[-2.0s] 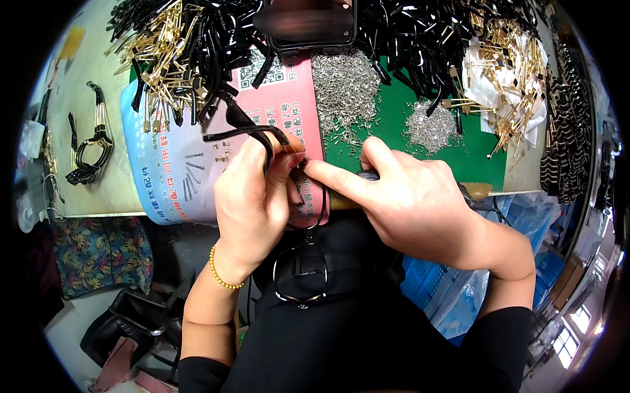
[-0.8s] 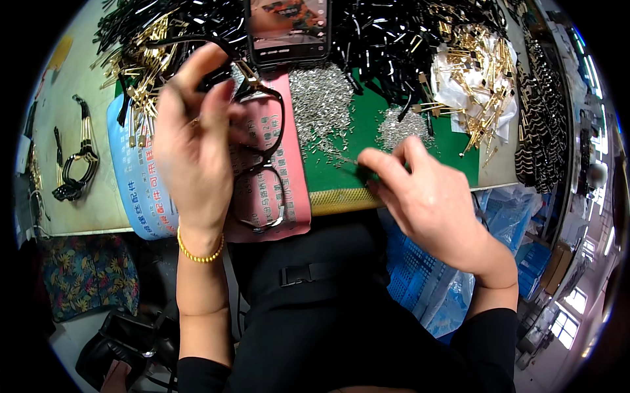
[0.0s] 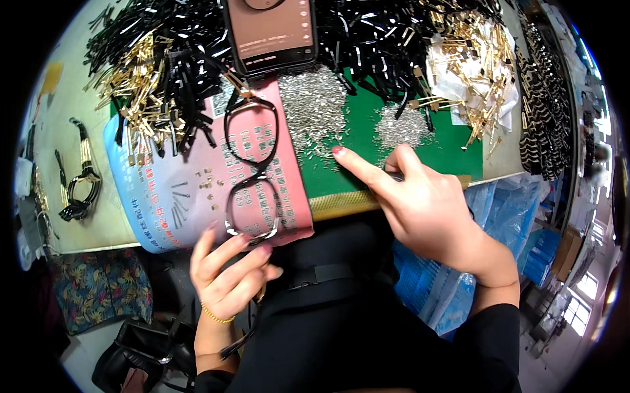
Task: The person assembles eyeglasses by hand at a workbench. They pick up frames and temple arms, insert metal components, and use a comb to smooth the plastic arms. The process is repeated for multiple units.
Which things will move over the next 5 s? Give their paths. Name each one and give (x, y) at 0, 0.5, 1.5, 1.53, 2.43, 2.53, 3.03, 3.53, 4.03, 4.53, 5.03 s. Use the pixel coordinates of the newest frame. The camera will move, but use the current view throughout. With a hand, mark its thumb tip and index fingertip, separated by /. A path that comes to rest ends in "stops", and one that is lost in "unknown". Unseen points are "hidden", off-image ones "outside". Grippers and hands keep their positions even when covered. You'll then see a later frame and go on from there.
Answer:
black electric screwdriver: (396, 177) (435, 200) (432, 193) (433, 193) (435, 189) (338, 206) (395, 200) (399, 130) (369, 7) (501, 139) (437, 223)
black eyeglass frame: (259, 171) (260, 146) (260, 146) (260, 146) (268, 139) (247, 165) (79, 191) (77, 190) (77, 190) (77, 190) hidden
black and gold temple arm: (197, 59) (168, 59) (161, 68) (161, 68) (184, 78) hidden hidden hidden hidden hidden hidden
black and gold temple arm: (251, 319) (238, 273) (264, 281) (267, 280) (260, 263) hidden hidden hidden hidden hidden hidden
black and gold temple arm: hidden hidden hidden hidden hidden hidden hidden hidden hidden (455, 94) (377, 210)
left hand: (277, 266)/(256, 270) (281, 232)/(265, 233) (279, 232)/(272, 226) (280, 233)/(272, 224) (281, 217)/(267, 219) (279, 257)/(258, 264) (105, 169)/(74, 168) (129, 117)/(120, 123) (143, 119)/(135, 104) (161, 125)/(153, 125) (351, 228)/(363, 203)
right hand: (392, 196)/(342, 159) (354, 226)/(306, 202) (352, 226)/(304, 206) (351, 227)/(307, 206) (330, 217)/(306, 185) (341, 225)/(327, 186) (366, 208)/(364, 197) (391, 133)/(392, 118) (374, 33)/(389, 18) (473, 122)/(468, 100) (401, 219)/(393, 204)

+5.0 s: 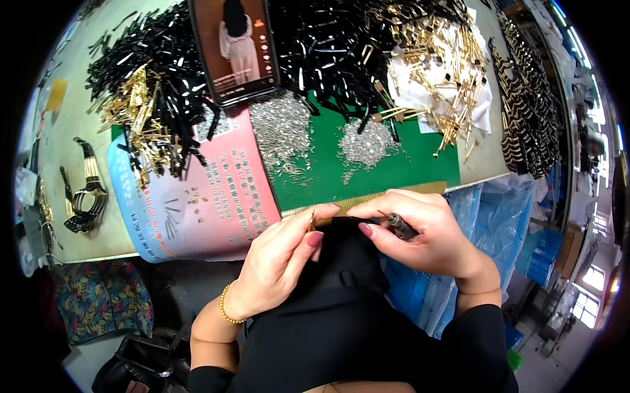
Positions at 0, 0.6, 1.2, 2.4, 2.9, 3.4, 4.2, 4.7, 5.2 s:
black electric screwdriver: (402, 228) (404, 236) (381, 266) (389, 189) (385, 190) (359, 213) (292, 156) (244, 117) (390, 199)
black and gold temple arm: (343, 219) (339, 228) (340, 255) (305, 158) (304, 161) (311, 162) (108, 200) (156, 172) (220, 272)
black and gold temple arm: hidden hidden hidden hidden hidden hidden hidden (217, 118) (343, 201)
left hand: (320, 237)/(331, 213) (309, 239)/(322, 232) (319, 262)/(324, 258) (297, 205)/(305, 195) (296, 204)/(303, 192) (301, 205)/(303, 194) (134, 197)/(127, 178) (166, 168)/(157, 158) (275, 221)/(272, 198)
right hand: (367, 226)/(355, 213) (368, 238)/(359, 224) (373, 268)/(359, 248) (383, 199)/(354, 171) (381, 200)/(352, 176) (341, 217)/(319, 190) (219, 169)/(208, 149) (239, 129)/(226, 98) (350, 196)/(357, 190)

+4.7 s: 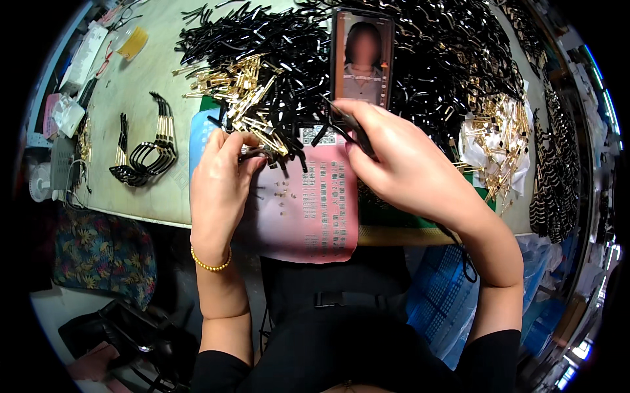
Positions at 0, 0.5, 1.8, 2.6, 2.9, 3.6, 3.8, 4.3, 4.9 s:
black electric screwdriver: (360, 138) (450, 231) (444, 236) (422, 243) (427, 240) (465, 140) (483, 102) (525, 160) (528, 163)
black eyeglass frame: hidden hidden hidden hidden hidden hidden hidden (515, 131) (522, 112)
black and gold temple arm: (246, 155) (299, 261) (326, 252) (335, 237) (363, 246) (252, 210) (259, 207) (241, 216) (253, 237)
black and gold temple arm: (337, 130) (416, 225) (370, 192) (379, 190) (387, 193) (322, 172) (300, 165) (242, 148) (236, 184)
left hand: (256, 156)/(253, 143) (359, 230)/(360, 210) (365, 228)/(369, 219) (368, 226)/(375, 216) (371, 230)/(377, 211) (288, 181)/(293, 167) (285, 177)/(291, 162) (267, 184)/(272, 159) (273, 200)/(276, 172)
right hand: (356, 146)/(347, 117) (423, 222)/(428, 219) (434, 243)/(420, 219) (408, 239)/(390, 215) (412, 237)/(393, 213) (463, 155)/(471, 126) (476, 106)/(488, 107) (500, 154)/(499, 144) (515, 145)/(501, 133)

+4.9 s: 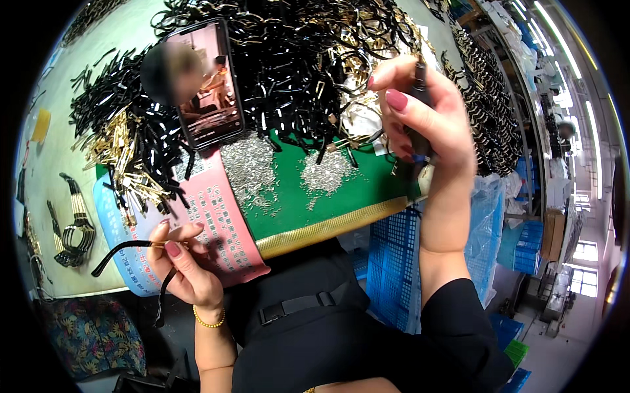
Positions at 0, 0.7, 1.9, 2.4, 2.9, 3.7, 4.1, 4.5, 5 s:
black electric screwdriver: (419, 113) (392, 113) (335, 203) (323, 211) (298, 224) (295, 226) (296, 227) (293, 223) (339, 205)
black eyeglass frame: (394, 54) (367, 119) (234, 241) (243, 267) (245, 273) (250, 272) (251, 275) stops
black and gold temple arm: (164, 287) (156, 286) (138, 245) (186, 207) (203, 211) (201, 216) (203, 222) (205, 210) (215, 203)
black and gold temple arm: (133, 244) (124, 238) (133, 209) (194, 194) (200, 207) (208, 215) (204, 215) (202, 199) (214, 191)
left hand: (168, 246)/(163, 219) (167, 245)/(163, 216) (176, 212)/(181, 192) (215, 210)/(217, 205) (223, 220)/(229, 213) (226, 224)/(232, 219) (230, 229)/(233, 222) (231, 223)/(228, 213) (234, 222)/(233, 214)
right hand: (392, 98)/(372, 90) (382, 114)/(392, 112) (323, 216)/(295, 196) (321, 226)/(272, 207) (305, 238)/(258, 228) (302, 237)/(263, 228) (303, 238)/(260, 231) (298, 233)/(250, 222) (278, 227)/(255, 209)

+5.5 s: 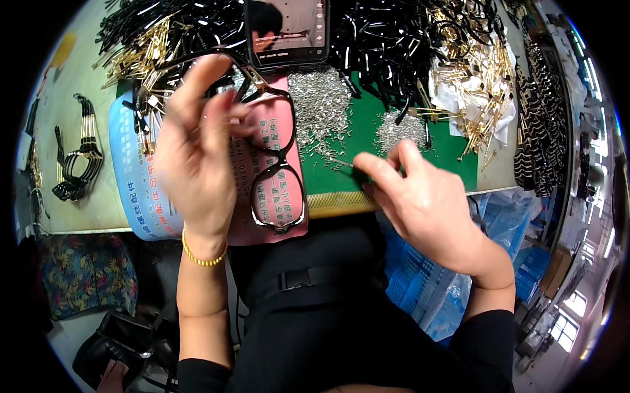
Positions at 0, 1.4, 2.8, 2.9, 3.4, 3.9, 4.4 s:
black electric screwdriver: (379, 178) (434, 202) (425, 201) (432, 202) (415, 85) (494, 135) (448, 135)
stack of assembled eyeglasses: (78, 167) (78, 167) (78, 167) (78, 167) (78, 167) (83, 148) (568, 106)
black eyeglass frame: (278, 159) (271, 135) (272, 138) (272, 138) (68, 188) (80, 155) (578, 116)
black and gold temple arm: (182, 123) (231, 263) (244, 267) (247, 264) hidden hidden hidden
black and gold temple arm: (202, 54) (190, 56) (185, 79) (186, 76) hidden hidden hidden
black and gold temple arm: hidden hidden hidden hidden hidden (458, 97) (437, 106)
left hand: (213, 102)/(207, 69) (275, 222)/(263, 223) (271, 214)/(263, 210) (273, 214)/(264, 210) (136, 132)/(125, 140) (87, 162)/(71, 163) (551, 98)/(558, 78)
right hand: (391, 188)/(360, 160) (349, 223)/(309, 196) (330, 214)/(305, 184) (342, 208)/(320, 177) (412, 90)/(416, 72) (480, 108)/(468, 97) (454, 97)/(425, 86)

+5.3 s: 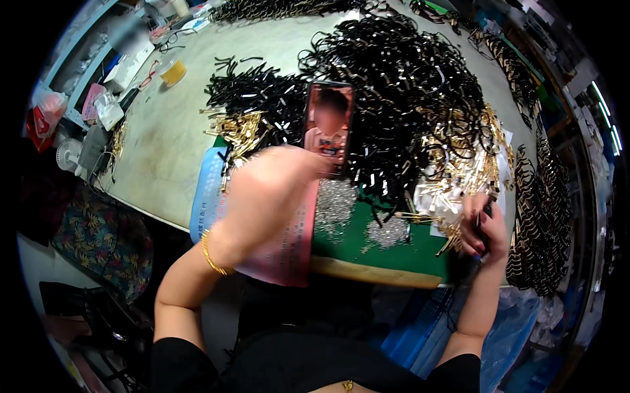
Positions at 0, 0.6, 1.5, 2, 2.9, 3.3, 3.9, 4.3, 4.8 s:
black electric screwdriver: (484, 226) (456, 265) (400, 275) (392, 271) (371, 267) (391, 273) (387, 268) (364, 273) (366, 276)
black and gold temple arm: (477, 221) (425, 250) (358, 269) (365, 245) (347, 227) (335, 235) (334, 221) (344, 225) (357, 236)
left hand: (313, 178)/(312, 173) (235, 148)/(232, 146) (340, 281)/(355, 263) (345, 263)/(354, 243) (329, 254)/(335, 250) (317, 259)/(325, 248) (319, 249)/(327, 242) (325, 252)/(330, 245) (327, 255)/(333, 239)
right hand: (478, 213)/(473, 216) (435, 256)/(440, 255) (372, 268)/(382, 265) (388, 274)/(378, 252) (367, 276)/(355, 247) (385, 277)/(372, 255) (384, 275)/(370, 250) (352, 272)/(344, 251) (348, 277)/(351, 254)

